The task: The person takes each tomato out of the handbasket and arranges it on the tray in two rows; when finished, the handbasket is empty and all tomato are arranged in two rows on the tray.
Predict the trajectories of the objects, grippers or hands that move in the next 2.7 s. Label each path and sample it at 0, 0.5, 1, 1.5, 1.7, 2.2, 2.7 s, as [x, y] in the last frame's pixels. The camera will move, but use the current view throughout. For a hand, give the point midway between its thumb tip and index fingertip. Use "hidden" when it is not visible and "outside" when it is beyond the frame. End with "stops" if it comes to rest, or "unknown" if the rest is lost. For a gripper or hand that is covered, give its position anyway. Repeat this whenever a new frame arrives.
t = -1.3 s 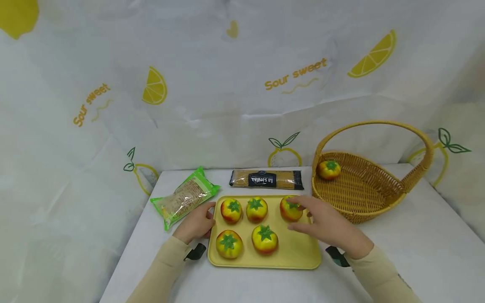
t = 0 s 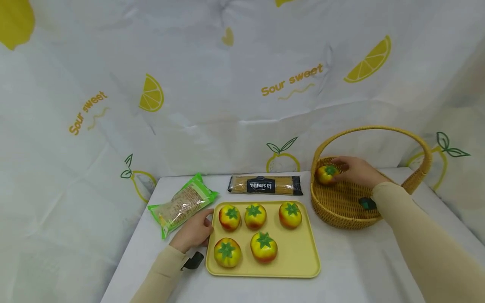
yellow-red tomato with green top: [327, 174] [328, 174] [330, 174] [334, 184] [327, 194] [305, 222] [299, 239]
right hand: [336, 171] [335, 172] [336, 173] [339, 182] [332, 193] [311, 221] [304, 239]

